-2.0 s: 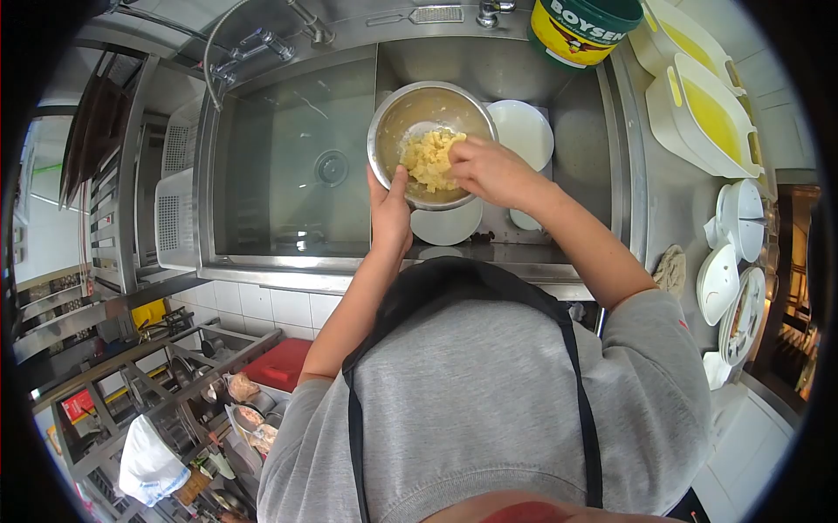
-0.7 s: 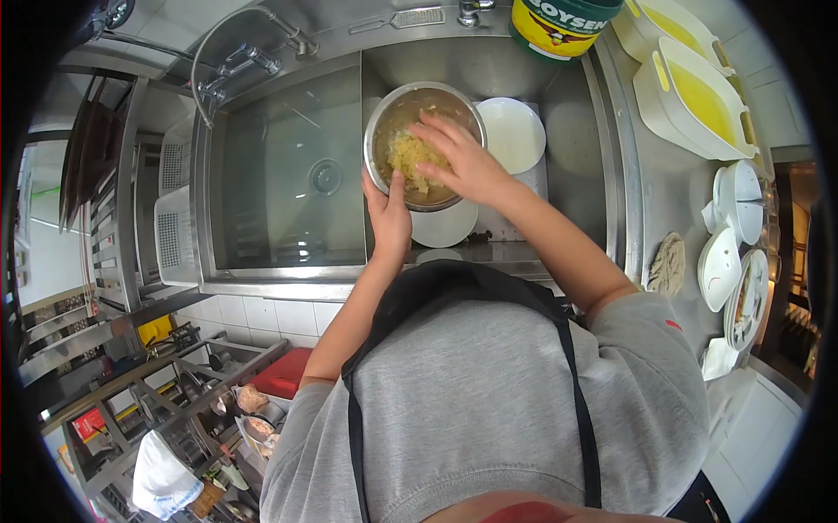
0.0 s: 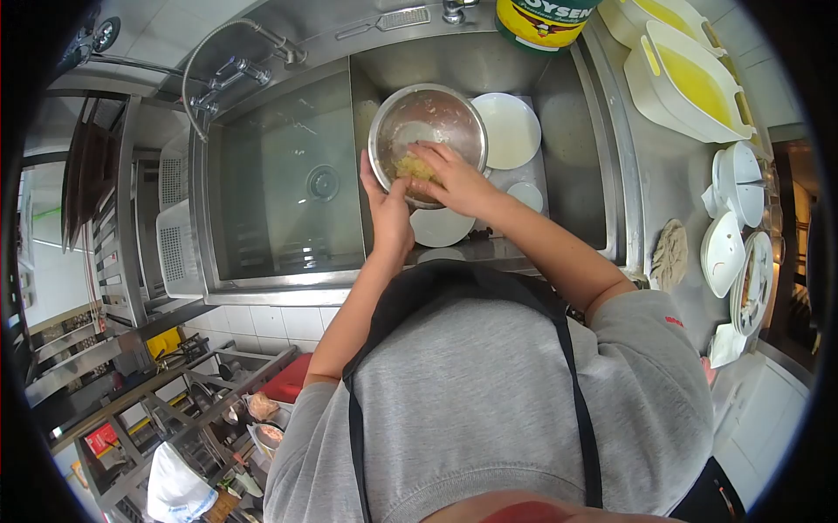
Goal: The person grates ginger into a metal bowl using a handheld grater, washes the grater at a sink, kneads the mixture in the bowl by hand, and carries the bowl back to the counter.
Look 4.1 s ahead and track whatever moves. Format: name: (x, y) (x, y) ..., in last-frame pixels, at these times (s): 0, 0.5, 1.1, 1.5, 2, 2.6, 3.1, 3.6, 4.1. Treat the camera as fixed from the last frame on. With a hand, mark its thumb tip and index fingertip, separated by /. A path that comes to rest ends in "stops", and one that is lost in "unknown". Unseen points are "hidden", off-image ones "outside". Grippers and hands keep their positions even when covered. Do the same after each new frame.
stainless steel mixing bowl: (427, 144) (445, 127) (459, 95) (465, 85) (464, 81) (472, 82) (485, 75) (497, 70) (507, 69)
clump of grated ginger: (415, 167) (421, 148) (427, 117) (429, 107) hidden hidden hidden hidden hidden
left hand: (404, 177)/(376, 154) (431, 173)/(401, 126) (426, 139)/(415, 75) (426, 122)/(429, 57) (439, 84)/(422, 48) (446, 86)/(441, 48) (461, 84)/(467, 45) (478, 85)/(483, 42) (486, 87)/(500, 43)
right hand: (416, 182)/(414, 146) (416, 153)/(422, 124) (421, 116)/(419, 95) (433, 77)/(430, 75) (412, 86)/(410, 72) (416, 85)/(412, 77) (434, 75)/(419, 73) (444, 67)/(426, 69) (447, 65)/(426, 68)

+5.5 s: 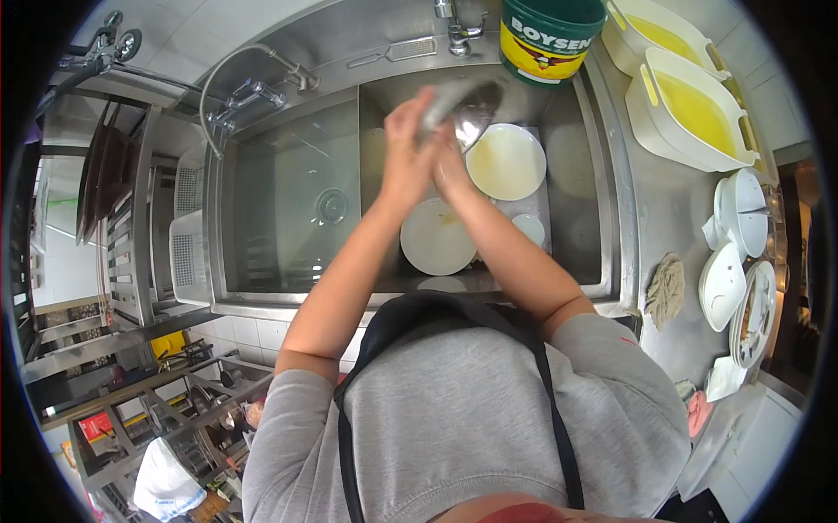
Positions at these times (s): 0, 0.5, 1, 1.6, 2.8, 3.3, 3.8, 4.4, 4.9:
stainless steel mixing bowl: (461, 111) (380, 169) (311, 219) (295, 269) (293, 354) (312, 385) (345, 424) (445, 507) outside
clump of grated ginger: hidden (384, 200) (322, 248) (315, 288) (315, 346) (328, 371) (347, 405) (434, 491) outside
left hand: (438, 134)/(426, 100) (327, 190)/(358, 181) (269, 258)/(296, 235) (267, 310)/(286, 280) (311, 390)/(303, 368) (344, 404)/(330, 400) (377, 406)/(362, 420) (468, 487)/(460, 496) outside
right hand: (418, 124)/(412, 115) (463, 30)/(461, 18) (446, 96)/(448, 96) (453, 102)/(454, 99) (386, 94)/(387, 92) (305, 235)/(305, 231) (317, 329)/(314, 329) (342, 455)/(337, 453) (387, 522)/(383, 519)

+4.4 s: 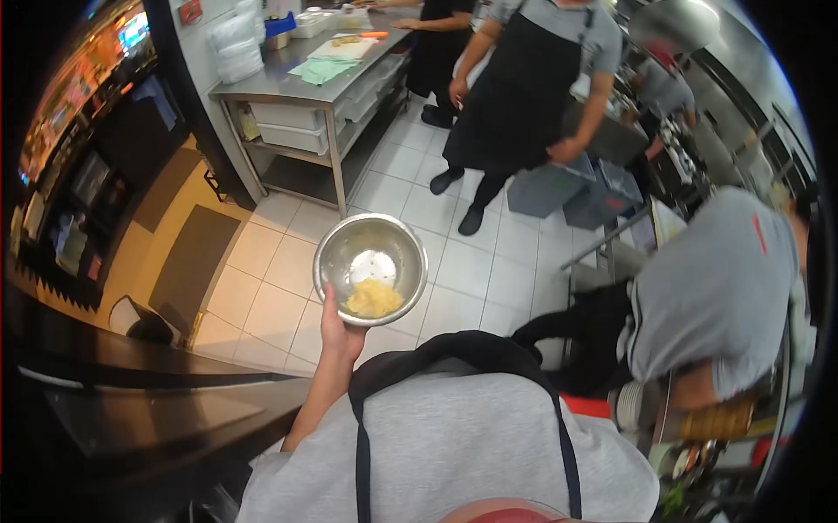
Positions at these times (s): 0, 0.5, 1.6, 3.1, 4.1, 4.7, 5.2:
stainless steel mixing bowl: (371, 268) (315, 152) (322, 82) (335, 56) (347, 51) (338, 60) (325, 70)
clump of grated ginger: (373, 298) (325, 170) (327, 89) (340, 61) (353, 57) (345, 65) (334, 76)
left hand: (325, 286)/(349, 275) (308, 142)/(316, 144) (323, 67)/(326, 70) (342, 56)/(334, 62) (355, 53)/(346, 61) (349, 55)/(339, 62) (337, 63)/(328, 70)
right hand: (491, 359)/(496, 362) (480, 254)/(484, 259) (432, 172)/(435, 176) (374, 51)/(374, 53) (322, 49)/(325, 50) (403, 42)/(405, 43) (426, 104)/(429, 106)

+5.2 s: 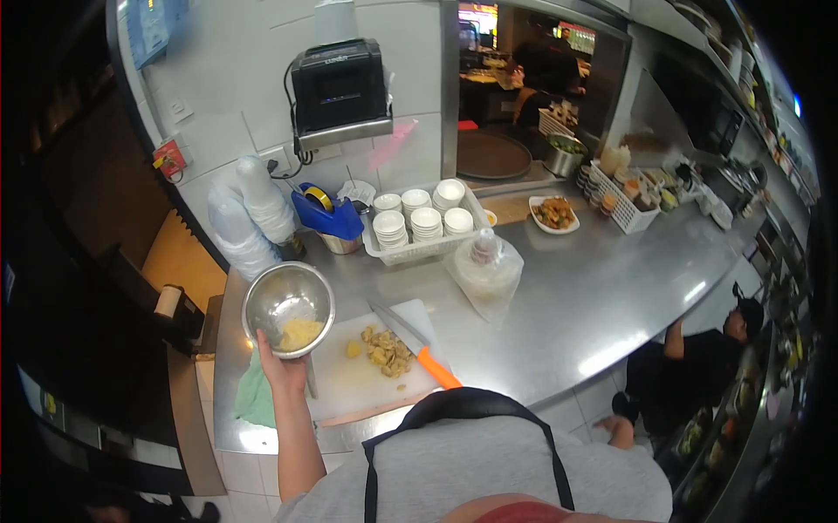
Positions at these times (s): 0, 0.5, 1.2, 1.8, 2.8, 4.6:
stainless steel mixing bowl: (288, 309) (337, 287) (351, 284) stops
clump of grated ginger: (300, 333) (336, 301) (353, 301) stops
left hand: (259, 330)/(276, 320) (313, 288)/(328, 290) (288, 316)/(264, 304) (243, 352)/(230, 341) (412, 354)/(414, 355) (508, 54)/(496, 33)
right hand: (600, 423)/(605, 426) (593, 419)/(601, 417) (578, 432)/(578, 434) (603, 421)/(608, 413) (616, 394)/(616, 398) (628, 342)/(633, 354)

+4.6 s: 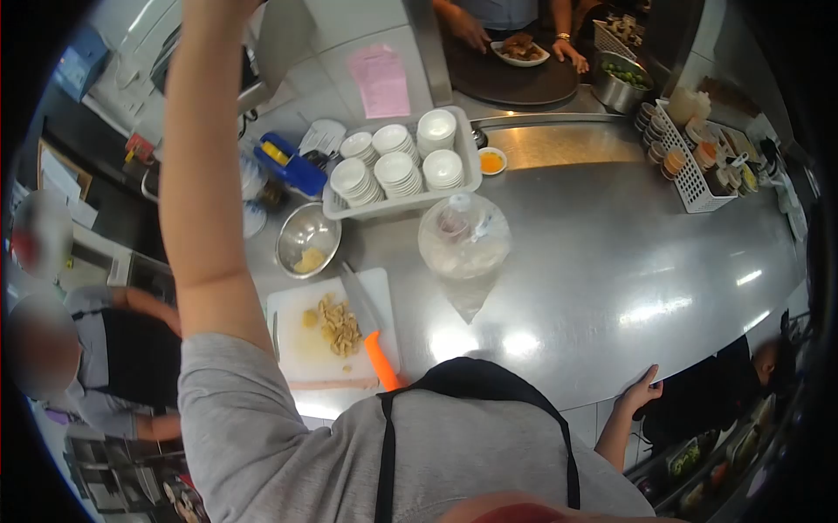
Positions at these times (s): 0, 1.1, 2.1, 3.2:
stainless steel mixing bowl: (308, 241) (308, 241) (313, 241) (290, 274)
clump of grated ginger: (309, 260) (309, 260) (312, 261) (281, 287)
orange-handled chef's knife: (368, 327) (368, 327) (363, 332) (401, 334)
white paper order ticket: hidden (321, 133) (286, 167) (286, 167)
small peeled ginger chunk: (310, 318) (310, 318) (310, 318) (317, 333)
right hand: (655, 364)/(658, 377) (653, 365)/(655, 378) (359, 380)/(357, 362) (410, 374)/(413, 356)

